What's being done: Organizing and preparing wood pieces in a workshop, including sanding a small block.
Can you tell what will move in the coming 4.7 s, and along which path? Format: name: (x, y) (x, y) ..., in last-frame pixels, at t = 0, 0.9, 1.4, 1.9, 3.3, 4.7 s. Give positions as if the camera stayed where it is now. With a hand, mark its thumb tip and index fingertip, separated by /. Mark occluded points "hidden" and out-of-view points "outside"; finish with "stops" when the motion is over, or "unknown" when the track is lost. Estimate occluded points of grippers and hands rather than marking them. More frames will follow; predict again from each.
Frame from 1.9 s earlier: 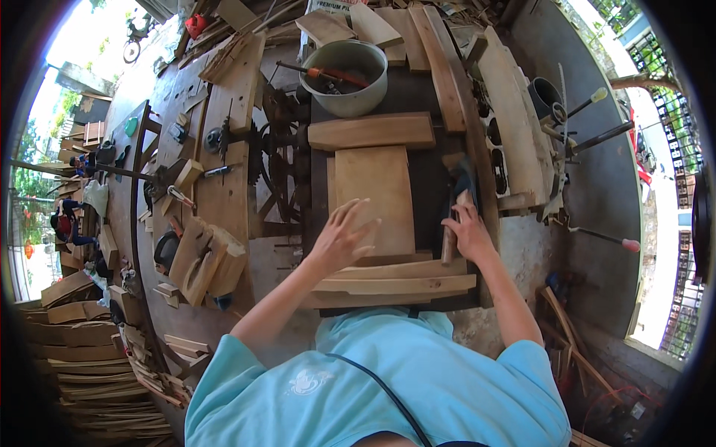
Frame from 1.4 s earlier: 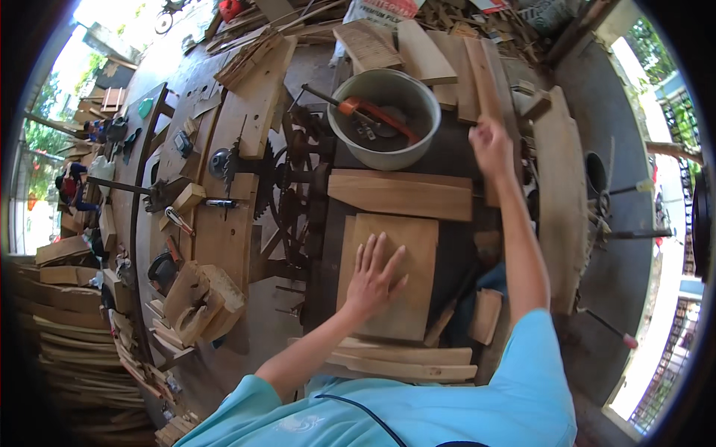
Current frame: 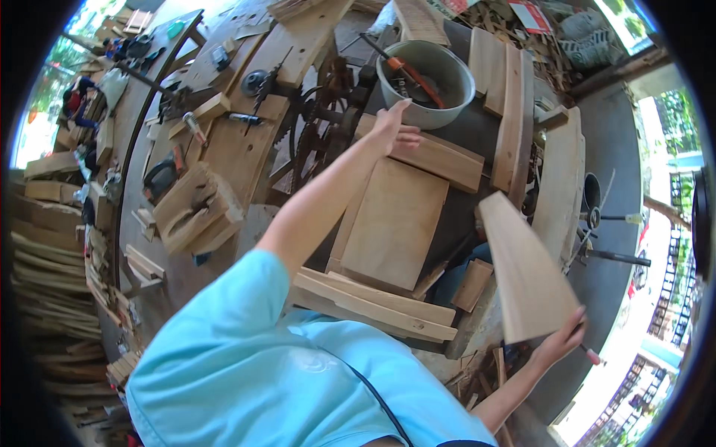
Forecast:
metal pot holding an orange clamp: (425, 84) (342, 18) (313, 42) hidden (301, 16) (301, 16)
pale tapered wooden board: (528, 274) (499, 300) (500, 296) (484, 266) (407, 91) (417, 144)
stack of curved brown boards: (431, 156) (431, 156) (431, 156) (431, 156) (406, 149) (465, 120)
left hand: (410, 102)/(406, 114) (328, 33)/(337, 37) (293, 21)/(306, 27) (389, 160)/(391, 189) (367, 65)/(364, 65) (395, 133)/(383, 90)
right hand: (581, 313)/(573, 306) (545, 335)/(537, 334) (553, 340)/(542, 336) (524, 319)/(543, 304) (456, 187)/(446, 145) (486, 190)/(509, 148)

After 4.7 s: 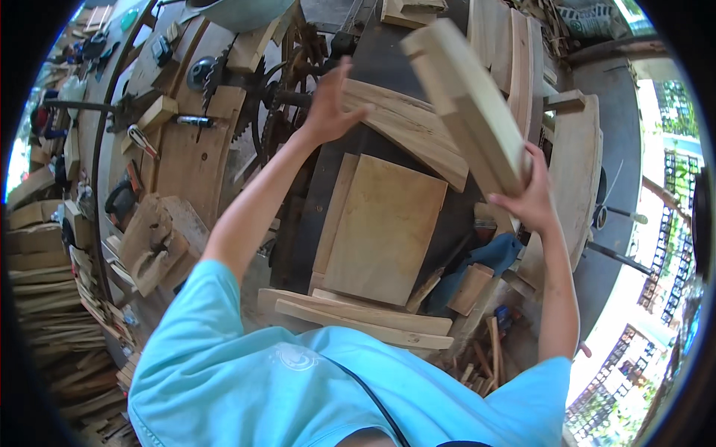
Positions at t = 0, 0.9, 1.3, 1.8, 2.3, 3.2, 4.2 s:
pale tapered wooden board: (405, 130) (418, 154) (418, 154) (418, 154) (418, 154) (418, 154) hidden
stack of curved brown boards: (468, 106) (406, 117) (424, 125) stops
long reddish wooden plank: (520, 73) (520, 73) (520, 73) (536, 131) (524, 389) (475, 315) (497, 285)
left hand: (377, 121)/(359, 66) (347, 68)/(342, 60) (363, 218)/(355, 184) (396, 233)/(391, 200) (406, 240)/(399, 208) (435, 263)/(426, 252) (470, 252)/(469, 208)
right hand: (492, 196)/(521, 143) (442, 137)/(461, 100) (489, 154)/(516, 136) (499, 171)/(528, 163) (504, 350)/(484, 314) (479, 268)/(503, 254) (483, 303)/(493, 297)

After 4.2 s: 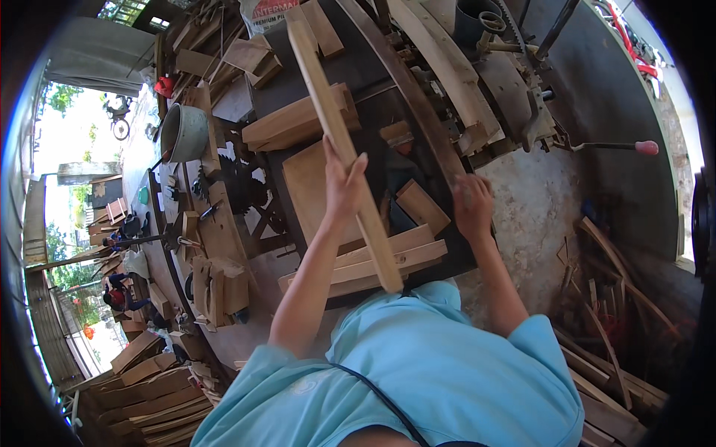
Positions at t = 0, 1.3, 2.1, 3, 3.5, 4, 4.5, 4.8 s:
long reddish wooden plank: (342, 151) (400, 59) (392, 47) stops
short brown wooden board: (323, 28) (323, 28) (323, 28) (340, 11) (370, 5) (368, 12) stops
short curved pale board: (309, 35) (309, 35) (309, 35) (309, 35) (309, 35) (304, 33) (309, 49) (309, 139)
left hand: (360, 155)/(324, 132) (416, 57)/(380, 48) (350, 47)/(325, 36) (365, 23)/(358, 37) (401, 25)/(366, 27) (318, 52)/(296, 55) (293, 81)/(300, 81) (279, 205)/(297, 180)
right hand: (458, 189)/(461, 177) (471, 249)/(489, 225) (470, 255)/(489, 233) (469, 253)/(488, 229) (470, 255)/(489, 233) (470, 256)/(489, 235) (471, 248)/(489, 225) (460, 212)/(486, 178)

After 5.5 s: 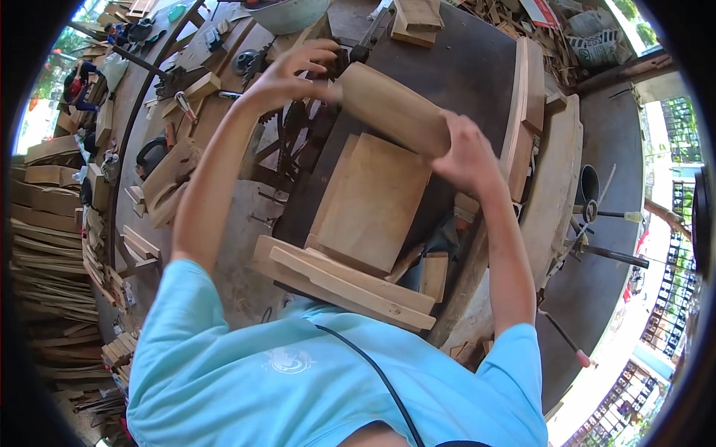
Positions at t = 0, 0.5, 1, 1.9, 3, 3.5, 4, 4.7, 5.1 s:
pale tapered wooden board: (422, 146) (424, 151) (423, 151) (456, 97) (477, 112) (478, 113) (481, 80) stops
stack of curved brown boards: (408, 120) (402, 129) (403, 106) (464, 101) (489, 105) (486, 105) (496, 90) stops
short curved pale board: (395, 108) (414, 111) (428, 106) (489, 94) (513, 84) (513, 79) (519, 66) stops
rough-sawn brown board: (418, 12) (418, 12) (418, 12) (418, 12) (418, 12) (418, 12) (418, 12) (428, 26) (448, 93)
left hand: (340, 113)/(344, 78) (400, 88)/(385, 108) (432, 101)/(400, 100) (471, 121)/(440, 107) (515, 80)/(510, 86) (480, 113)/(485, 86) (479, 96)/(486, 70) (440, 57)/(409, 26) (448, 138)/(428, 93)
right hand: (426, 159)/(444, 116) (417, 99)/(430, 97) (434, 112)/(442, 109) (473, 128)/(475, 125) (502, 170)/(527, 158) (502, 171)/(525, 156) (504, 174)/(528, 157) stops

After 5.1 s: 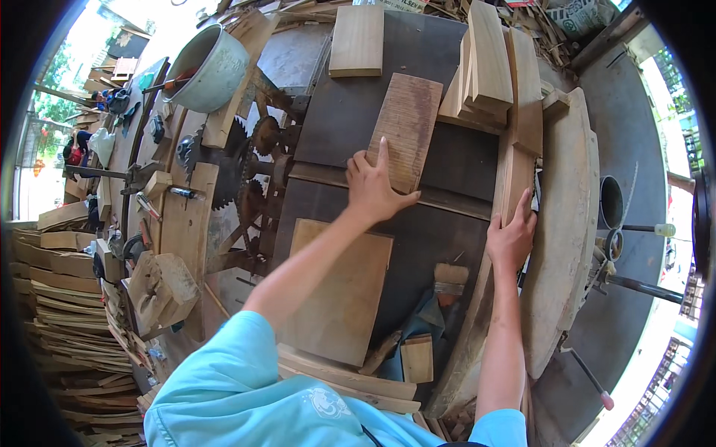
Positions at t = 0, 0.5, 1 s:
thick pale rectangular board: (357, 41) (357, 43) (310, 182)
left hand: (415, 192)/(379, 138) (381, 55)/(333, 42) (257, 212)/(295, 205)

